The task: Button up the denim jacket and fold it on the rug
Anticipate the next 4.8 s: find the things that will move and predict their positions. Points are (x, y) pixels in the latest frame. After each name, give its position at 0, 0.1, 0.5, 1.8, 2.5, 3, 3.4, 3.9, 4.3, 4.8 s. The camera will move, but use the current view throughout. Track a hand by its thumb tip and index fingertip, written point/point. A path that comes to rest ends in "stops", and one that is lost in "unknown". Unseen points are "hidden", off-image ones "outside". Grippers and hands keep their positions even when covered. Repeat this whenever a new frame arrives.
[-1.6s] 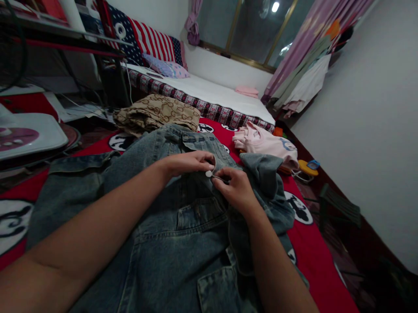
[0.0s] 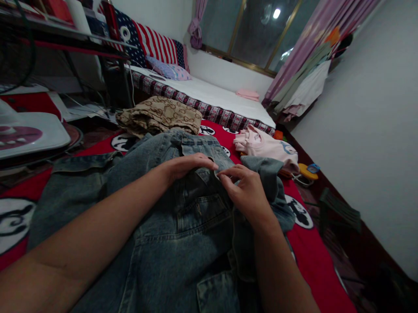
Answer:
right hand: (222, 175)/(216, 177) (223, 176)/(217, 178) (224, 178)/(223, 179) (225, 180)/(228, 181) (225, 183)/(224, 183) (225, 181)/(226, 178) (225, 180)/(226, 168) (227, 180)/(225, 171) (213, 163)/(214, 163) (229, 157)/(227, 159)

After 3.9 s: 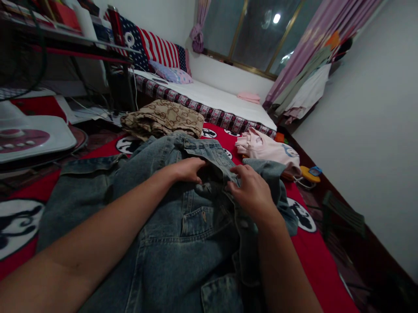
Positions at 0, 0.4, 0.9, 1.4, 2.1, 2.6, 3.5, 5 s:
left hand: (200, 184)/(211, 169) (208, 172)/(210, 173) (205, 179)/(213, 182) (207, 180)/(210, 179) (218, 163)/(214, 161) (220, 164)/(218, 161) (221, 164)/(214, 165) (218, 167)/(209, 161)
right hand: (230, 183)/(228, 174) (216, 166)/(216, 166) (232, 160)/(230, 162) (253, 164)/(251, 168) (221, 162)/(220, 162) (223, 162)/(220, 162) (217, 167)/(216, 165) (219, 165)/(220, 165)

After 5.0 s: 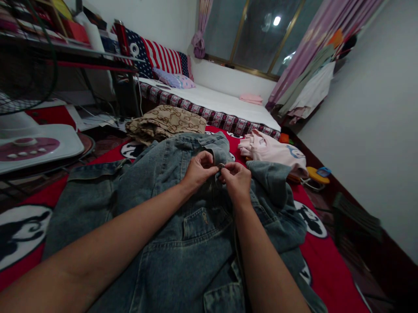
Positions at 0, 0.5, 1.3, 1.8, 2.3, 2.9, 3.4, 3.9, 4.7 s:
left hand: (220, 170)/(211, 164) (220, 168)/(212, 160) (222, 167)/(212, 158) (219, 169)/(212, 164) (220, 160)/(212, 154) (218, 186)/(225, 181) (220, 182)/(222, 181) (214, 154)/(217, 148) (228, 161)/(228, 163)
right hand: (221, 168)/(223, 168) (220, 165)/(223, 166) (222, 164)/(224, 165) (218, 166)/(222, 169) (224, 173)/(225, 164) (219, 166)/(215, 147) (226, 166)/(228, 162) (239, 165)/(237, 161) (233, 158)/(235, 149)

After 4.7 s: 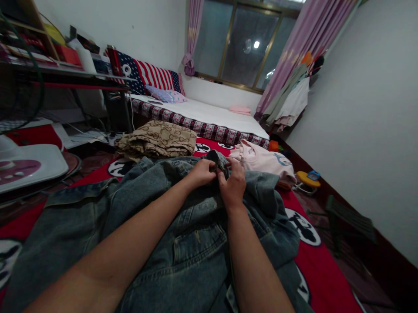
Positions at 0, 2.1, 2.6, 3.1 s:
left hand: (218, 173)/(218, 175) (210, 172)/(204, 167) (190, 151)/(195, 135) (171, 217)/(165, 220)
right hand: (222, 171)/(224, 161) (256, 199)/(264, 193) (280, 201)/(279, 203) unknown

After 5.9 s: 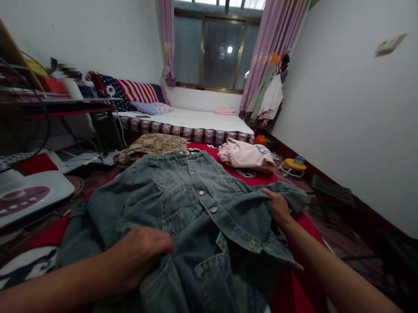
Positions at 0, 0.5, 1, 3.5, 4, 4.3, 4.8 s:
blue denim jacket: (193, 222) (190, 205) (188, 192) (197, 226) (195, 220) stops

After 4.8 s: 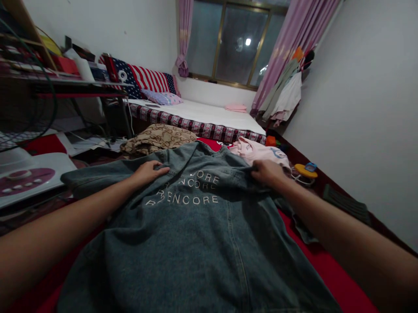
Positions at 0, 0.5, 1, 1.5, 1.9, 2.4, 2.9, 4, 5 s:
blue denim jacket: (199, 222) (211, 228) (214, 243) (213, 237) (213, 234) (209, 225) (209, 226) (212, 222) (210, 211)
left hand: (169, 168)/(163, 167) (175, 181)/(167, 172) outside/(155, 281) unknown
right hand: (255, 170)/(255, 169) (285, 188)/(287, 180) outside/(275, 307) unknown

